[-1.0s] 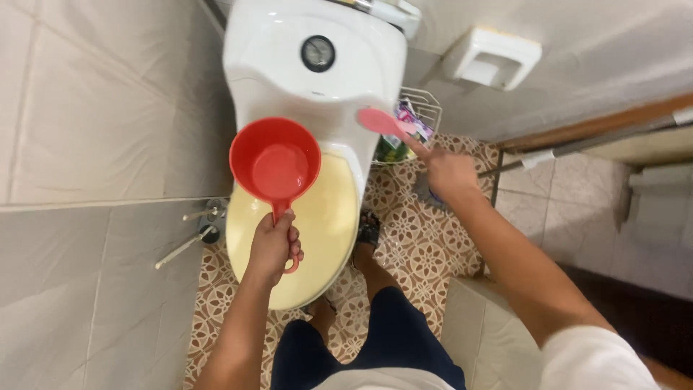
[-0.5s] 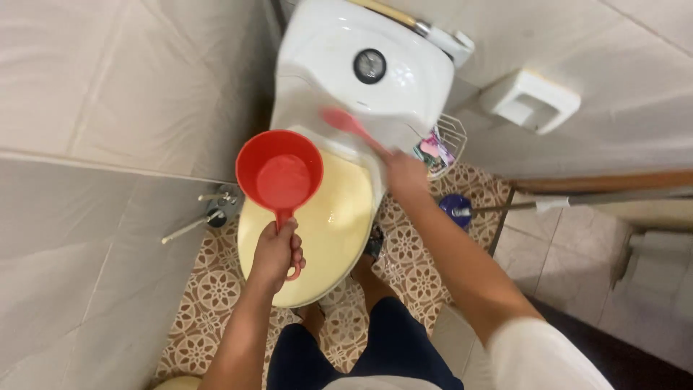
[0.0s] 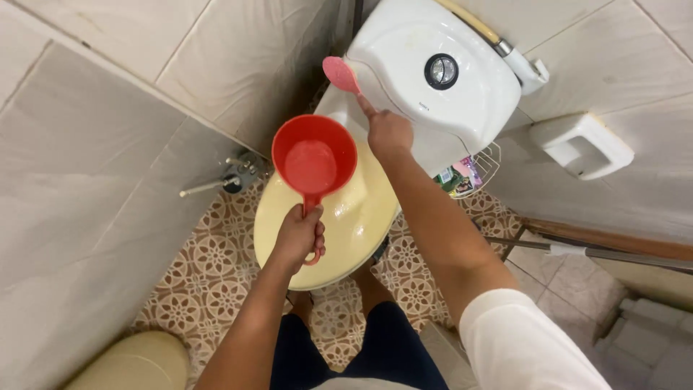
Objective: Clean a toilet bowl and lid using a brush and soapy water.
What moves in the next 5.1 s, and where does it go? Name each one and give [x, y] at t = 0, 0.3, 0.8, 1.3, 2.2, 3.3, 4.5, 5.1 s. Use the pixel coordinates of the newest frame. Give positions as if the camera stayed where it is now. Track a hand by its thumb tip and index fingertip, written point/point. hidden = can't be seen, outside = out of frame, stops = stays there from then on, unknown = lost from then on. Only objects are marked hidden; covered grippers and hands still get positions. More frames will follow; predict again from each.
red plastic water dipper: [314, 165] [304, 172] [301, 178] [335, 173] outside outside outside outside
pink long-handled scrub brush: [363, 103] [397, 154] [413, 177] [407, 171] outside outside outside outside
left hand: [320, 208]/[316, 221] [311, 216]/[308, 227] [308, 217]/[307, 229] [333, 214]/[328, 224] outside outside outside outside
right hand: [383, 130]/[368, 107] [411, 175]/[392, 142] [420, 199]/[409, 166] [424, 187]/[407, 159] outside outside outside outside

